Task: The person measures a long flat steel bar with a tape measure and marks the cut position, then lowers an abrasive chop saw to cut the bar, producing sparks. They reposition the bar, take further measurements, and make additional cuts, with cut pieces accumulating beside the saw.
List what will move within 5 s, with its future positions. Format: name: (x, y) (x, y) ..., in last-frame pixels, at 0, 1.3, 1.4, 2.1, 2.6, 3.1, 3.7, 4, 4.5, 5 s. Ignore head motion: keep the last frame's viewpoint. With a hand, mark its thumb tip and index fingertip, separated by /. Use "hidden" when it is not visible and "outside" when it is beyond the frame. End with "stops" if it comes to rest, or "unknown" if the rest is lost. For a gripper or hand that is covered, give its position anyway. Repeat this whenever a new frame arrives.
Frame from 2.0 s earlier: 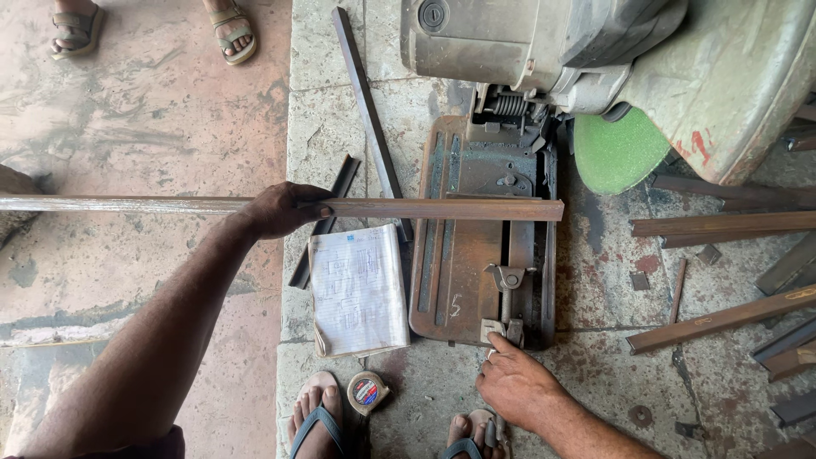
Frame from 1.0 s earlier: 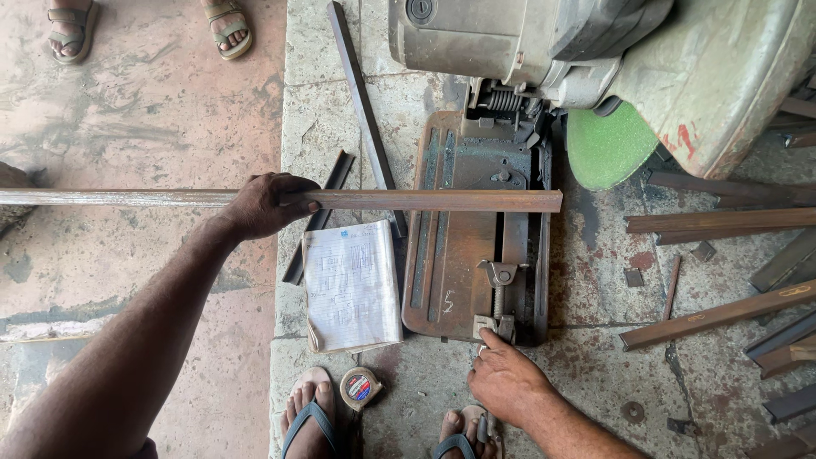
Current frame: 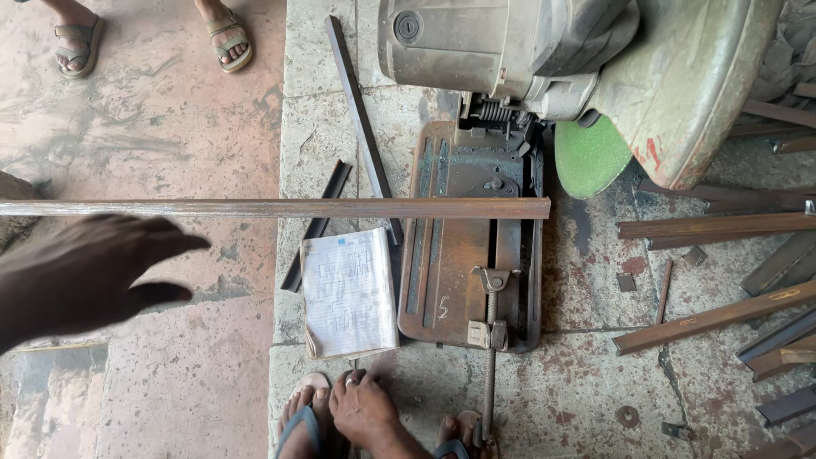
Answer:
blue and silver tape measure: (354, 380) (343, 289) (342, 288) (371, 287) (495, 296) (443, 261) (504, 277) (485, 256) (473, 246) (480, 234)
left hand: (195, 300)/(209, 248) (324, 270)/(370, 231) (328, 260)/(372, 237) (361, 280)/(356, 283) (118, 160)/(139, 166) (341, 212)/(364, 223) (176, 192)/(184, 199) (191, 194)/(204, 201) (290, 197)/(306, 206) (270, 193)/(285, 203)
right hand: (345, 407)/(338, 380) (333, 312)/(332, 270) (336, 307)/(337, 275) (356, 314)/(380, 273) (493, 313)/(484, 281) (450, 277)/(452, 235) (511, 293)/(494, 240) (494, 280)/(481, 240) (486, 268)/(472, 226) (495, 256)/(475, 213)

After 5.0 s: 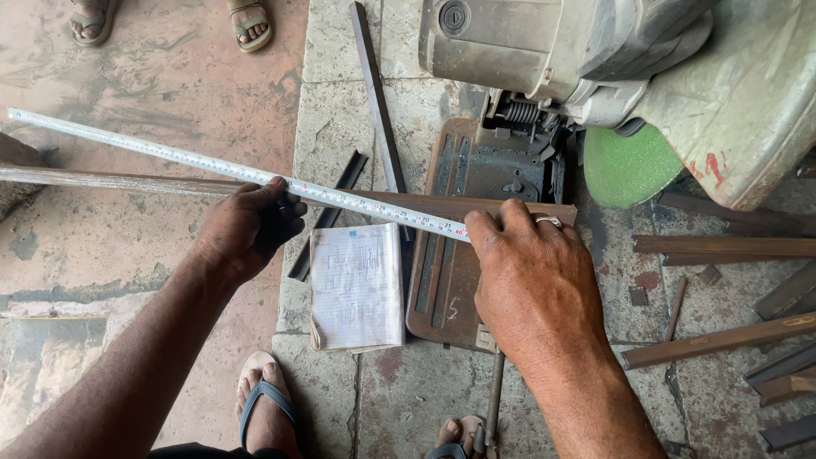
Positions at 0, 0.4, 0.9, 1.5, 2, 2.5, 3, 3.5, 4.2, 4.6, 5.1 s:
blue and silver tape measure: (482, 235) (473, 231) (491, 222) (500, 218) (499, 230) (501, 232) (468, 267) (323, 269) (168, 287) (254, 266) (318, 284)
left hand: (274, 178)/(288, 189) (308, 190)/(322, 201) (323, 195)/(339, 206) (335, 191)/(346, 201) (338, 201)/(351, 211) (342, 202)/(355, 209) (368, 201)/(383, 201) (336, 219)/(351, 215) (228, 279)/(232, 283) (307, 251)/(309, 257) (367, 272)/(367, 279)
right hand: (496, 258)/(479, 213) (489, 259)/(465, 220) (503, 245)/(489, 219) (512, 240)/(496, 215) (509, 256)/(495, 226) (509, 258)/(500, 228) (458, 278)/(460, 237) (464, 337)/(463, 325) (465, 371)/(461, 370) (467, 377)/(463, 366) (411, 250)/(398, 262)

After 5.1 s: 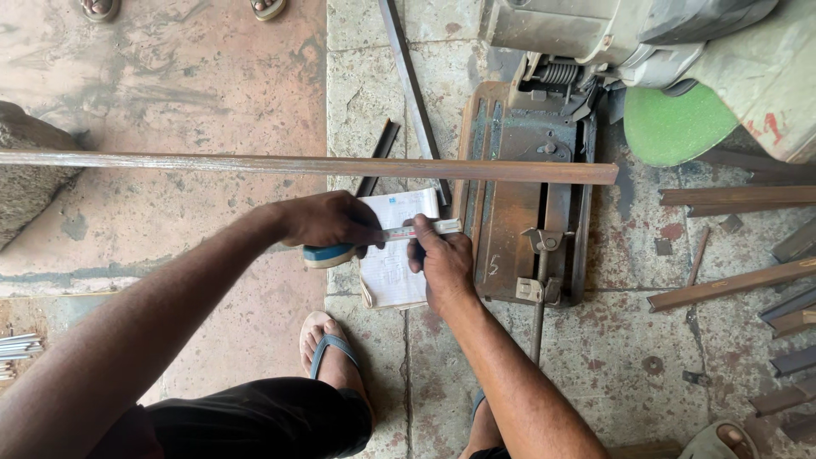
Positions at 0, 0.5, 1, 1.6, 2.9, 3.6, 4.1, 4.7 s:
long rusty steel bar: (309, 166) (309, 166) (309, 166) (309, 166) (308, 154) (407, 183) (383, 191) (375, 218)
blue and silver tape measure: (329, 254) (217, 216) (180, 227) (216, 217) (226, 188) (315, 216) (297, 217) (288, 223)
left hand: (376, 240)/(376, 247) (269, 208)/(272, 213) (238, 213)/(242, 218) (267, 202)/(270, 207) (265, 155)/(264, 148) (361, 185)/(356, 181) (344, 198)/(350, 185) (332, 205)/(331, 201)
right hand: (418, 216)/(405, 229) (433, 210)/(424, 227) (364, 257)/(377, 238) (425, 174)/(420, 193) (413, 164)/(411, 145) (547, 199)/(541, 170) (545, 216)/(538, 188) (536, 239)/(548, 223)

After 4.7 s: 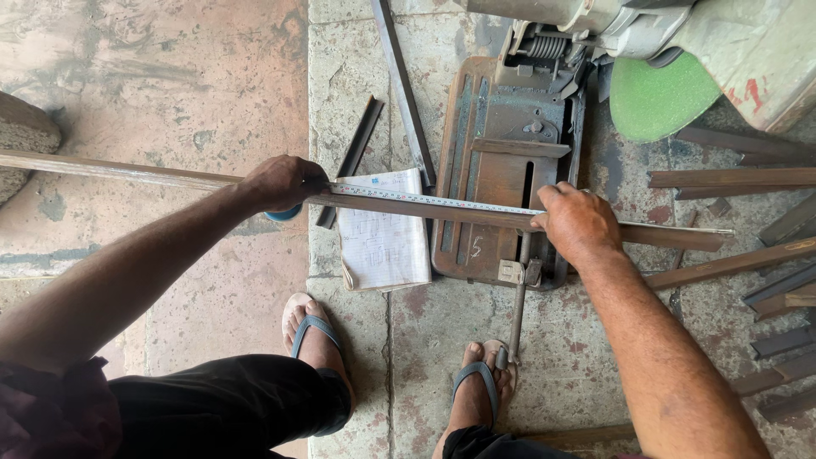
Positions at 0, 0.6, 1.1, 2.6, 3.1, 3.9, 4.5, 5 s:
long rusty steel bar: (370, 203) (381, 148) (362, 160) (367, 136) stops
blue and silver tape measure: (283, 208) (293, 170) (295, 176) hidden (378, 313) stops
abrasive chop saw with green disc: (561, 93) (561, 93) (561, 93) (552, 93) (532, 96) (521, 90) stops
left hand: (328, 191)/(326, 186) (331, 138)/(326, 139) (337, 149)/(333, 153) (410, 334)/(408, 316) (429, 287)/(427, 283) (418, 291)/(424, 264) (429, 277)/(438, 244) (477, 200)/(485, 168)
right hand: (532, 226)/(545, 209) (551, 225)/(572, 228) (547, 235)/(557, 236) (496, 328)/(497, 346) (528, 314)/(526, 339) (538, 270)/(538, 298) (548, 261)/(543, 282) (545, 274)/(545, 301)

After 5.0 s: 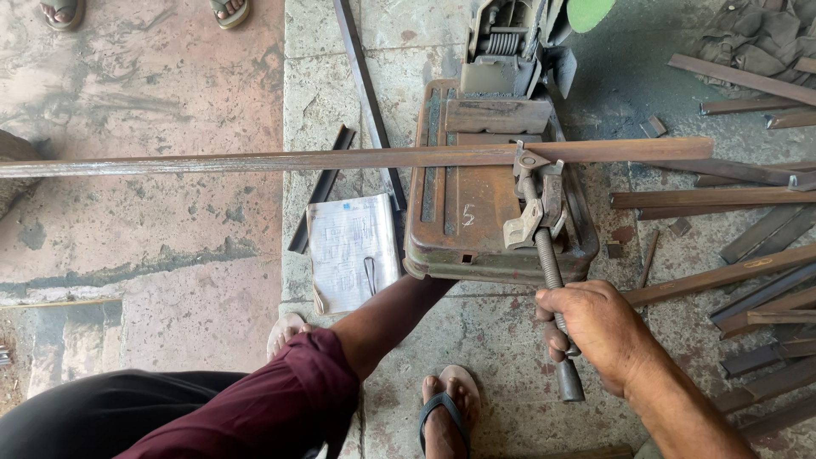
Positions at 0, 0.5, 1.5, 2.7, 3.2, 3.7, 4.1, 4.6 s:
blue and silver tape measure: (374, 335) (374, 335) (374, 335) (374, 335) (382, 332) (488, 376) (484, 377) (438, 325)
abrasive chop saw with green disc: (507, 115) (506, 116) (516, 119) (567, 143) stops
left hand: (471, 219)/(479, 188) (452, 197)/(476, 180) (459, 322)/(463, 304) (457, 360)/(461, 340) (386, 374)/(414, 351) (508, 393)/(501, 341) (499, 386)/(492, 374) (458, 323)/(449, 331)
right hand: (541, 292)/(541, 319) (538, 296)/(540, 325) (538, 358)/(542, 384) (467, 369)/(469, 364) (488, 355)/(489, 352) (509, 367)/(509, 374) (543, 360)/(541, 372) (617, 333)/(602, 339)

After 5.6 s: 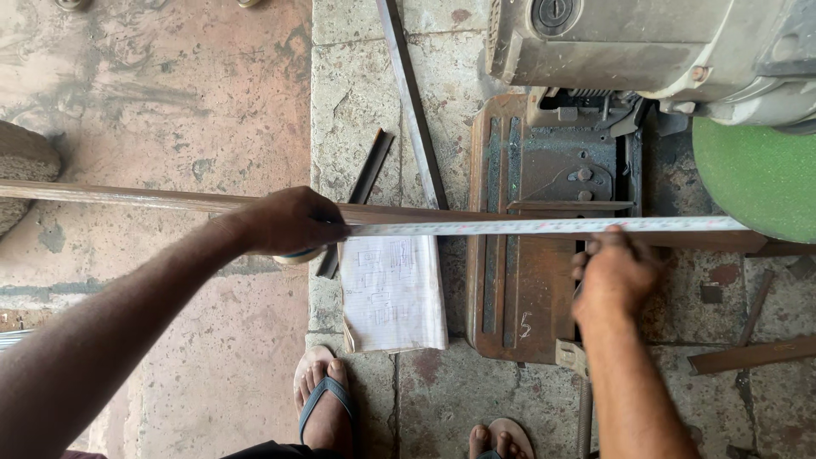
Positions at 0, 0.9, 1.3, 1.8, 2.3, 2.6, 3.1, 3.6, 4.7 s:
long rusty steel bar: (383, 215) (383, 215) (378, 207) (378, 200) (393, 192) (417, 197) (412, 189) (423, 191) (423, 191)
blue and silver tape measure: (297, 252) (223, 247) (224, 226) (234, 226) (244, 222) (342, 232) (432, 243) (445, 265) (392, 223)
left hand: (348, 230)/(341, 237) (266, 233)/(270, 237) (268, 210)/(271, 205) (282, 205)/(269, 194) (291, 185)/(271, 183) (387, 195)/(363, 198) (492, 193)/(468, 173) (497, 234)/(501, 239) (436, 213)/(432, 211)
right hand: (614, 227)/(601, 235) (565, 256)/(569, 255) (478, 287)/(492, 281) (580, 333)/(610, 380) (576, 326)/(603, 369) (575, 325)/(601, 366) (564, 306)/(591, 318) (515, 254)/(513, 251) (663, 207)/(651, 213)

